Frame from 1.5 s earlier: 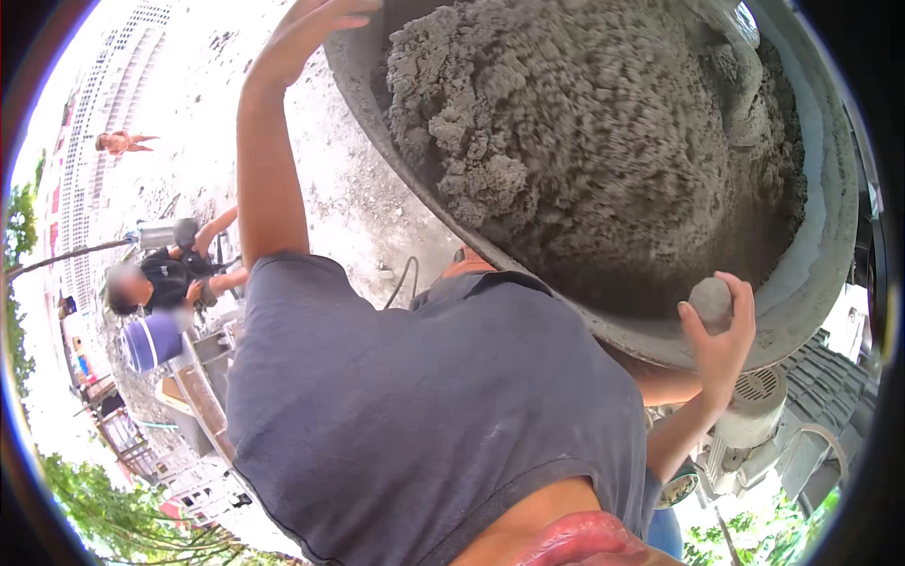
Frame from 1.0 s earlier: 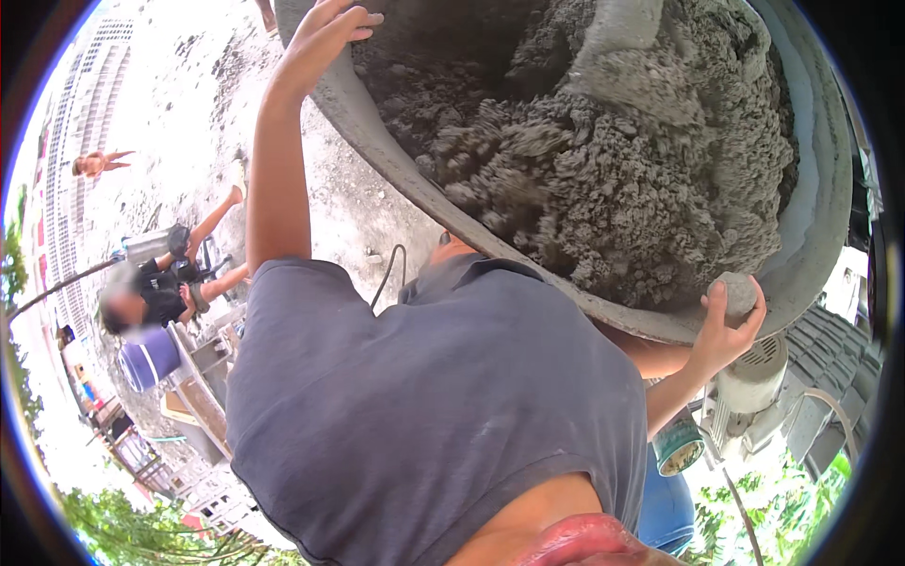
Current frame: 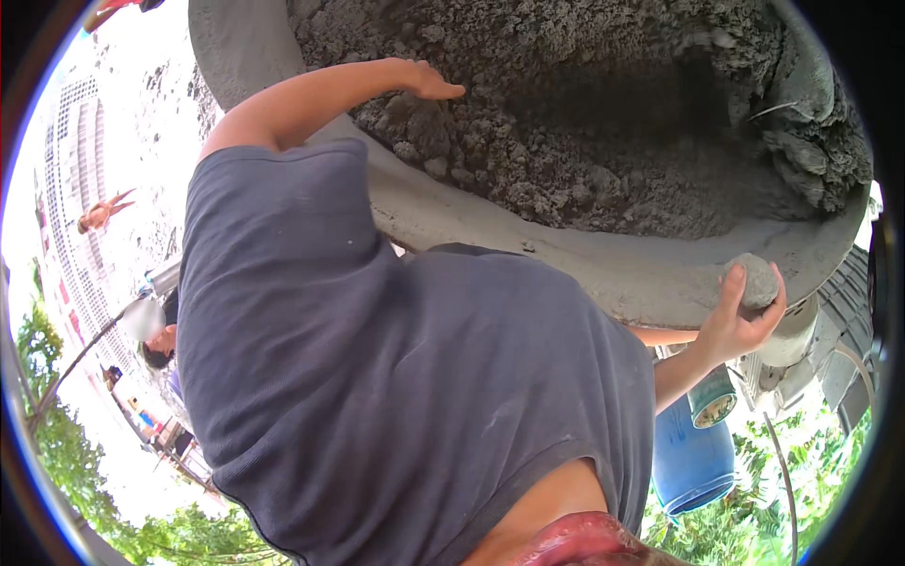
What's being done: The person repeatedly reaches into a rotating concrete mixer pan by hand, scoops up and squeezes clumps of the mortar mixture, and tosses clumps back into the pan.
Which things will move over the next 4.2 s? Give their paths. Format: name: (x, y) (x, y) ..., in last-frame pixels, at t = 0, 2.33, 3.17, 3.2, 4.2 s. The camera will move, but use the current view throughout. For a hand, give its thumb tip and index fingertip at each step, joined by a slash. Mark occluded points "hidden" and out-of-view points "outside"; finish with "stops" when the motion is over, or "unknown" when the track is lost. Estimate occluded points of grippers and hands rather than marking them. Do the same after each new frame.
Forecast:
round cement-coated stone: (752, 283) hidden (735, 290) (750, 314) hidden
rough cement-coated stone: hidden (629, 227) (774, 279) (782, 307) hidden
left hand: (458, 87)/(431, 90) (618, 226)/(661, 216) (638, 72)/outside (613, 47)/outside (102, 91)/(115, 23)
right hand: (741, 261)/(771, 267) (690, 178)/(679, 145) (721, 282)/(789, 276) (732, 307)/(790, 312) (811, 314)/(819, 301)

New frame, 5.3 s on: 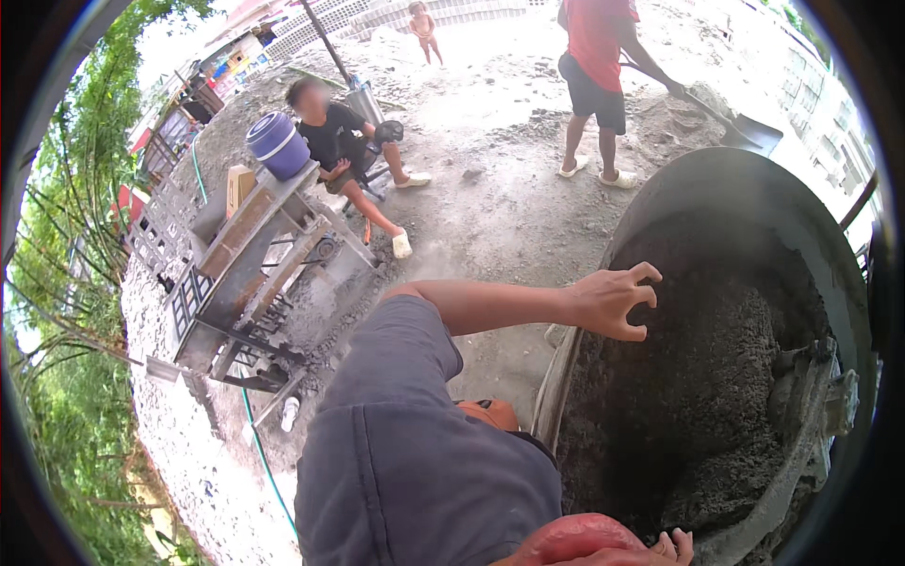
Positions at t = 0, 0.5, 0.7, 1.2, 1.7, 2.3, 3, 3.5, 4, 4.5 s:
left hand: (640, 333)/(644, 305) (633, 325)/(640, 303) (628, 325)/(636, 307) (633, 322)/(637, 309) (632, 322)/(637, 310) (636, 325)/(639, 310) (631, 323)/(638, 315) (629, 320)/(634, 314) (628, 319)/(633, 312) (627, 286)/(635, 284)
right hand: (660, 544)/(674, 534) (655, 524)/(660, 517) (654, 517)/(652, 516) (612, 535)/(626, 526) (618, 537)/(633, 525) (637, 538)/(646, 533) (633, 542)/(646, 534) (634, 542)/(648, 534) (637, 539)/(653, 529) (648, 540)/(658, 534)

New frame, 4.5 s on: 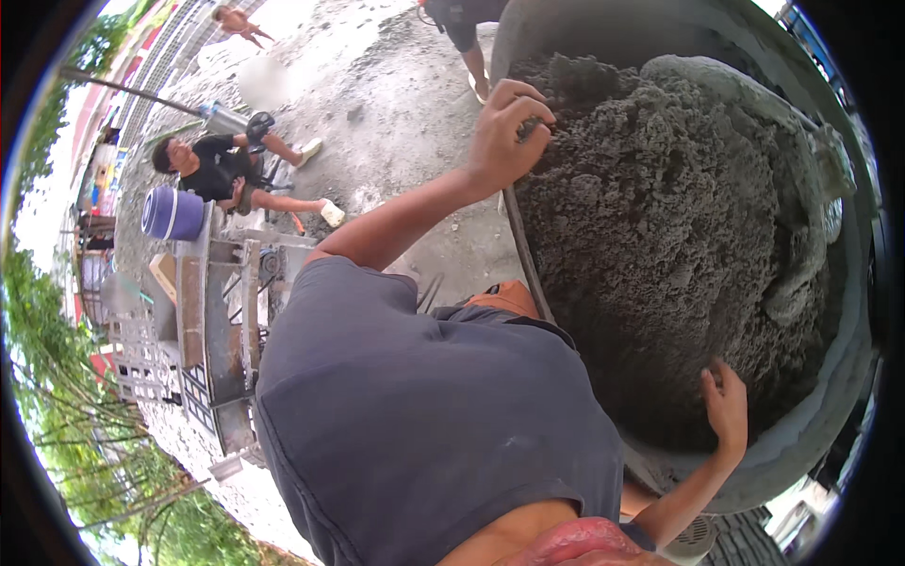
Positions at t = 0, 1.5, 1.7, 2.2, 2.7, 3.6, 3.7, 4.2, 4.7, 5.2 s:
round cement-coated stone: hidden (730, 314) (730, 314) (707, 320) (719, 370) (725, 440) (728, 442) (733, 453) (723, 461) (703, 391)
small cement-coated stone: hidden hidden hidden hidden hidden hidden hidden hidden (667, 364) (713, 406)
left hand: (541, 126)/(548, 119) (554, 140)/(559, 132) (558, 143)/(565, 136) (550, 147)/(557, 135) (544, 151)/(553, 142) (593, 277)/(596, 265) (594, 284)/(589, 269) (612, 313)/(588, 307) (688, 344)/(667, 361) (719, 422)/(723, 405)
right hand: (706, 375)/(713, 364) (700, 370)/(707, 363) (706, 382)/(715, 378) (691, 316)/(709, 309) (690, 396)/(694, 370) (683, 428)/(715, 414) (685, 428)/(717, 415) (690, 430)/(724, 418) (690, 428)/(715, 413) (693, 406)/(721, 385)

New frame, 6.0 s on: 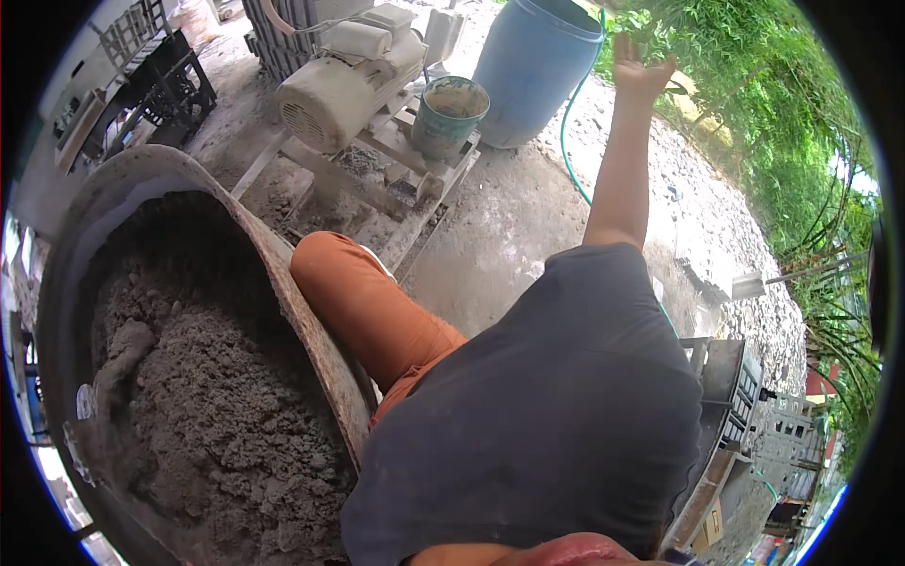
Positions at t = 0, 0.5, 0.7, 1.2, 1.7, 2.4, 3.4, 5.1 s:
left hand: outside outside (216, 565)/(197, 545) (221, 526)/(202, 516) (251, 518)/(228, 507) (276, 499)/(267, 491) (225, 517)/(226, 523) outside
right hand: (657, 42)/(635, 32) (276, 148)/(255, 180) (215, 274)/(203, 280) (137, 359)/(142, 352) (229, 347)/(223, 337) (230, 337)/(225, 327) (222, 337)/(215, 328) (194, 412)/(187, 402)

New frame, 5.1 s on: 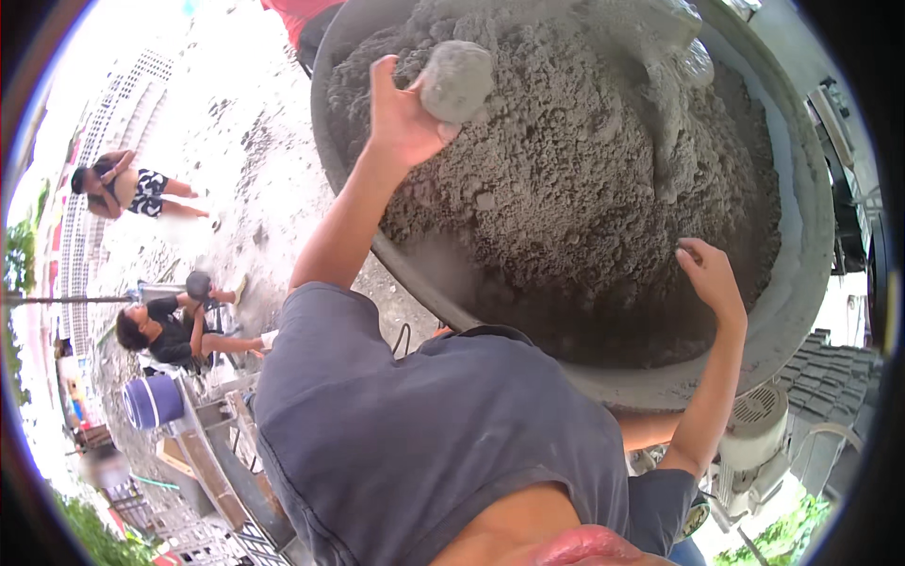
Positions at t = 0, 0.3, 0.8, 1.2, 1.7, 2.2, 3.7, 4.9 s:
large oval cement-coated stone: (457, 81) (385, 75) (363, 86) (422, 94) (522, 307) (545, 282) hidden hidden
dark gray cement-coated stone: hidden hidden hidden (842, 168) (560, 342) (590, 325) hidden hidden
left hand: (387, 56)/(466, 52) (342, 61)/(403, 45) (337, 69)/(384, 48) (385, 67)/(429, 71) (546, 284)/(547, 282) (560, 258)/(564, 262) (584, 237)/(585, 231) (527, 88)/(541, 82)
right hand: (683, 255)/(686, 244) (692, 207)/(696, 196) (682, 135)/(682, 118) (838, 167)/(835, 151) (554, 344)/(557, 316) (585, 317)/(574, 307) unknown

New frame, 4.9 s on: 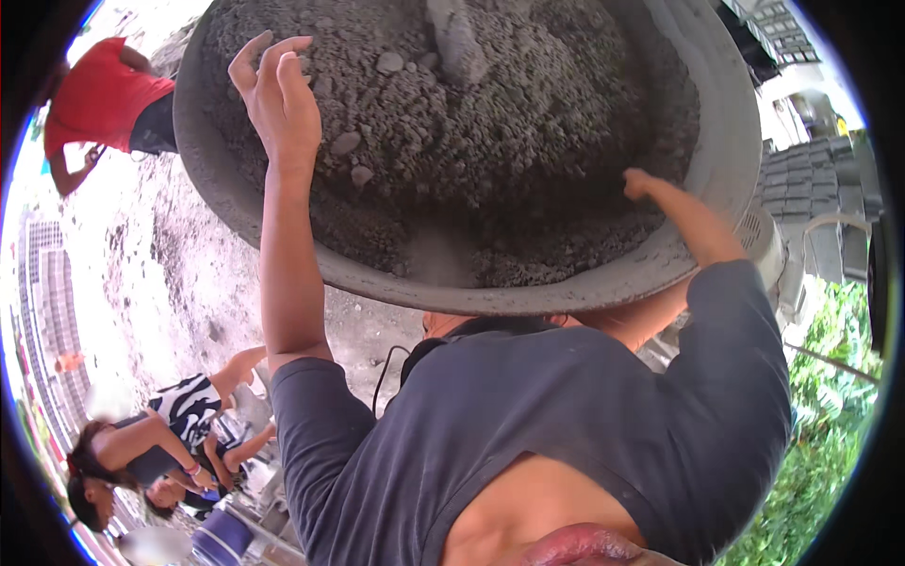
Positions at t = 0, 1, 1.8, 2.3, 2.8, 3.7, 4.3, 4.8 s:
small angular cement-coated stone: hidden (657, 72) (717, 79) (710, 79) (682, 72) (659, 92) (654, 97) (646, 91)
left hand: (288, 53)/(307, 40) (146, 131)/(177, 103) (207, 74)/(228, 77) (264, 60)/(277, 74) (278, 64)/(289, 78) (251, 68)/(256, 60) (231, 74)/(263, 67) (241, 71)/(262, 75)
right hand: (628, 189)/(626, 185) (664, 68)/(646, 45) (718, 66)/(719, 59) (714, 62)/(715, 54) (677, 58)/(685, 50) (651, 81)/(656, 77) (645, 87)/(650, 79) (638, 85)/(642, 72)

